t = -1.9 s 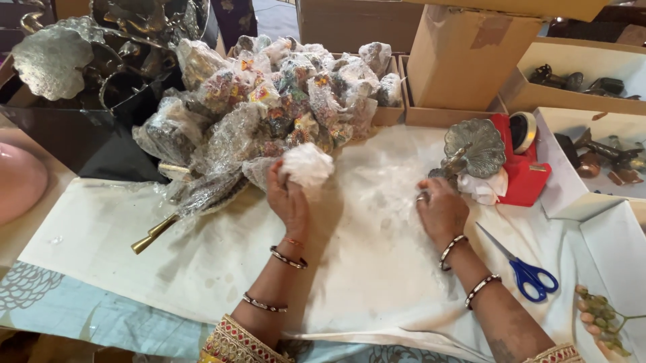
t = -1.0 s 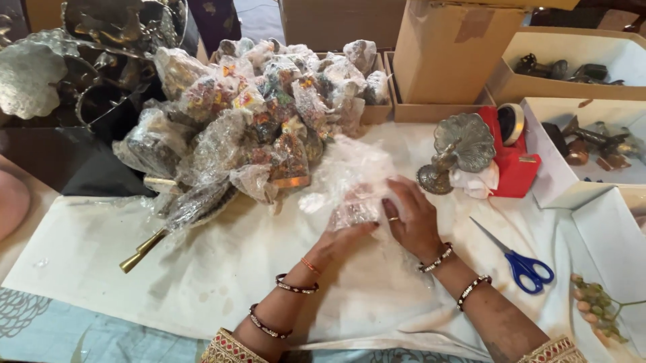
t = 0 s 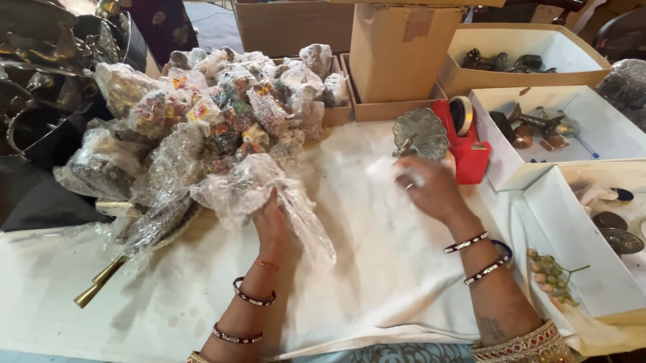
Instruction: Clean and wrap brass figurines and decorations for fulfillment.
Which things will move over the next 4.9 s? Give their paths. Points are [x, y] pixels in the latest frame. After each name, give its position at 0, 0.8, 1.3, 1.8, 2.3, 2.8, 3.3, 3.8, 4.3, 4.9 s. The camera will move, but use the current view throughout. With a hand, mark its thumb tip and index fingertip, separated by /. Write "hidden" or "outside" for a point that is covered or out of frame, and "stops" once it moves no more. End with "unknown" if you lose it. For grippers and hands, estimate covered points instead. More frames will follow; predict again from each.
clear bubble wrap sheet: [264, 194] [273, 191] [281, 194] [313, 214] [332, 208] [346, 223] [317, 206] [350, 201] [355, 208] [356, 210]
crumpled bubble wrap wad: [389, 176] [516, 140] [505, 138] [499, 166] stops
small bubble wrap scrap: hidden hidden hidden hidden hidden hidden hidden [276, 187] [262, 186] [298, 203]
left hand: [282, 232]/[293, 219] [267, 220]/[277, 209] [268, 223]/[275, 212] [308, 200]/[312, 189] [302, 200]/[306, 192] [309, 196]/[322, 190] [324, 208]/[288, 173] [292, 196]/[271, 182] [264, 196]/[266, 188] [291, 207]/[286, 190]
right hand: [399, 180]/[401, 166] [486, 157]/[497, 146] [486, 157]/[492, 156] [378, 187]/[378, 178] [380, 193]/[377, 184] [377, 192]/[377, 183] [335, 252]/[338, 219] [375, 193]/[361, 198] [395, 188]/[386, 189] [392, 193]/[394, 181]

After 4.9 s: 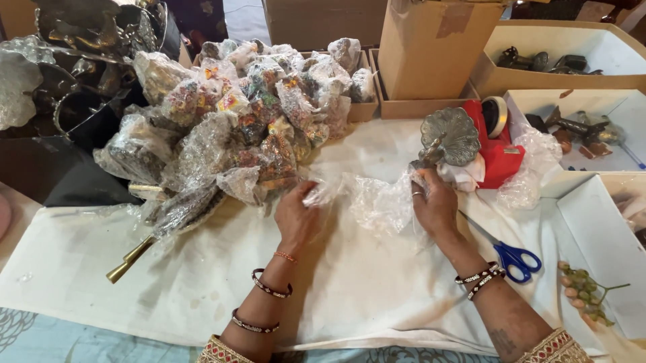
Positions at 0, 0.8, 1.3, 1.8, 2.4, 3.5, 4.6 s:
clear bubble wrap sheet: [378, 202] [375, 204] [383, 199] [342, 246] [359, 231] [346, 240] [343, 222]
small bubble wrap scrap: [323, 190] [328, 186] [281, 155] [374, 196] [530, 135] [526, 156] [526, 156]
left hand: [314, 194]/[310, 178] [332, 213]/[327, 189] [289, 171]/[284, 160] [367, 223]/[367, 197] [358, 213]/[358, 205] [349, 215]/[351, 189] [283, 170]/[274, 154]
right hand: [416, 187]/[419, 175] [405, 199]/[398, 189] [411, 191]/[410, 174] [385, 197]/[383, 190] [533, 159]/[539, 142] [370, 226]/[374, 192] [368, 219]/[364, 207]

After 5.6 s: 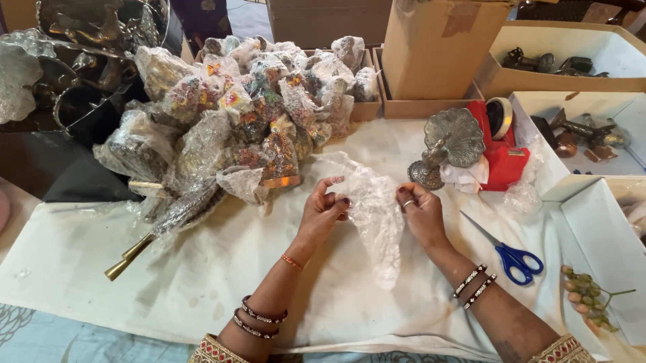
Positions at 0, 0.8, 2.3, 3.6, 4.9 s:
clear bubble wrap sheet: [371, 212] [375, 231] [375, 224] [363, 259] [352, 195]
left hand: [347, 202]/[342, 179] [350, 211]/[340, 171] [323, 210]/[317, 217] [357, 228]/[346, 190] [290, 174]/[306, 164]
right hand: [398, 192]/[393, 194] [386, 207]/[383, 198] [380, 219]/[392, 185] [367, 230]/[369, 194] [402, 201]/[396, 194]

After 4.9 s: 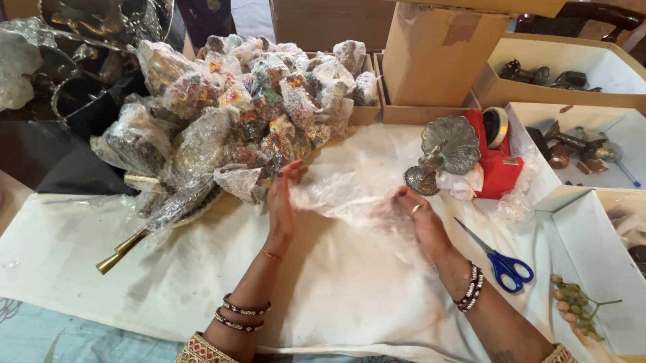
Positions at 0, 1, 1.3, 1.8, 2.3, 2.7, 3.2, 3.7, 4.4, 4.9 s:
clear bubble wrap sheet: [348, 197] [355, 221] [357, 219] [366, 220] [346, 211] [370, 224] [363, 222] [361, 215] [351, 205] [364, 206]
left hand: [286, 174]/[303, 164] [319, 207]/[318, 172] [309, 205]/[308, 176] [344, 208]/[351, 191] [357, 253]/[356, 217] [364, 254]/[355, 204] [363, 255]/[353, 204] [338, 223]/[327, 192] [298, 173]/[317, 176] [319, 193]/[320, 177]
right hand: [398, 204]/[392, 197] [388, 208]/[393, 187] [402, 204]/[402, 196] [425, 187]/[431, 172] [340, 275]/[340, 248] [392, 217]/[406, 201] [363, 236]/[362, 206] [389, 216]/[393, 192] [398, 203]/[386, 209] [417, 184]/[403, 184]

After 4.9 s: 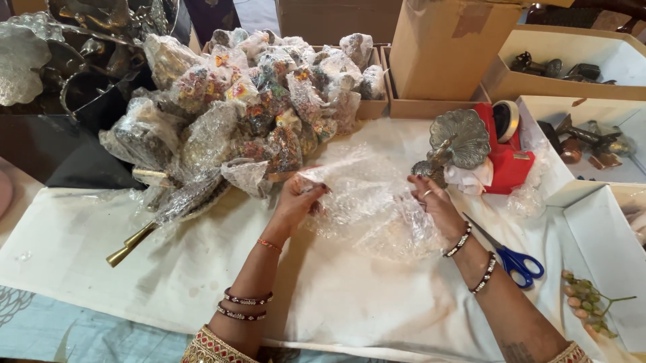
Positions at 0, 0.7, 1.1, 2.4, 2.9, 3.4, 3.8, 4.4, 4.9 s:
metal peacock figurine: [454, 144] [454, 144] [454, 144] [455, 146] [474, 157] [502, 149] [437, 175] [494, 153] [391, 199]
clear bubble wrap sheet: [368, 202] [370, 199] [368, 196] [403, 219] [397, 220] [404, 228] [401, 226] [405, 228] [377, 239]
left hand: [323, 189]/[324, 173] [313, 188]/[297, 169] [321, 211]/[308, 157] [374, 239]/[373, 205] [362, 216]/[360, 196] [381, 260]/[368, 205] [382, 259]/[370, 201] [383, 259]/[367, 201] [342, 191]/[346, 187]
right hand: [422, 179]/[408, 180] [423, 193]/[435, 172] [371, 229]/[375, 193] [454, 170]/[467, 147] [497, 168]/[499, 143] [526, 167]/[545, 144] [463, 175]/[468, 154] [510, 171]/[516, 146] [410, 205]/[395, 187]

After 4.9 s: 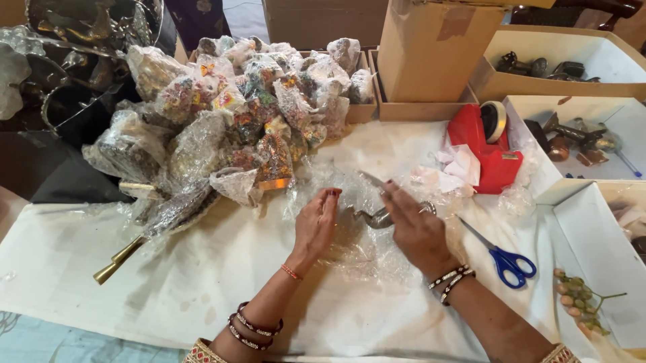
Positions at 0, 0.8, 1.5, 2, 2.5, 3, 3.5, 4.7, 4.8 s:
metal peacock figurine: [382, 205] [365, 210] [364, 211] [365, 197] [366, 207] [365, 207] [367, 204] stops
clear bubble wrap sheet: [365, 242] [365, 242] [365, 242] [365, 242] [365, 242] [365, 242] [353, 235] [333, 216] [330, 218]
left hand: [334, 197]/[338, 192] [344, 202]/[343, 187] [350, 204]/[341, 182] [325, 184]/[327, 174] [352, 213]/[345, 183] [375, 281]/[362, 262] [355, 255]/[360, 246] [298, 224]/[286, 195] [288, 211]/[279, 187]
right hand: [402, 210]/[386, 192] [394, 199]/[394, 193] [381, 234]/[376, 198] [395, 209]/[384, 189] [371, 230]/[386, 186] stops

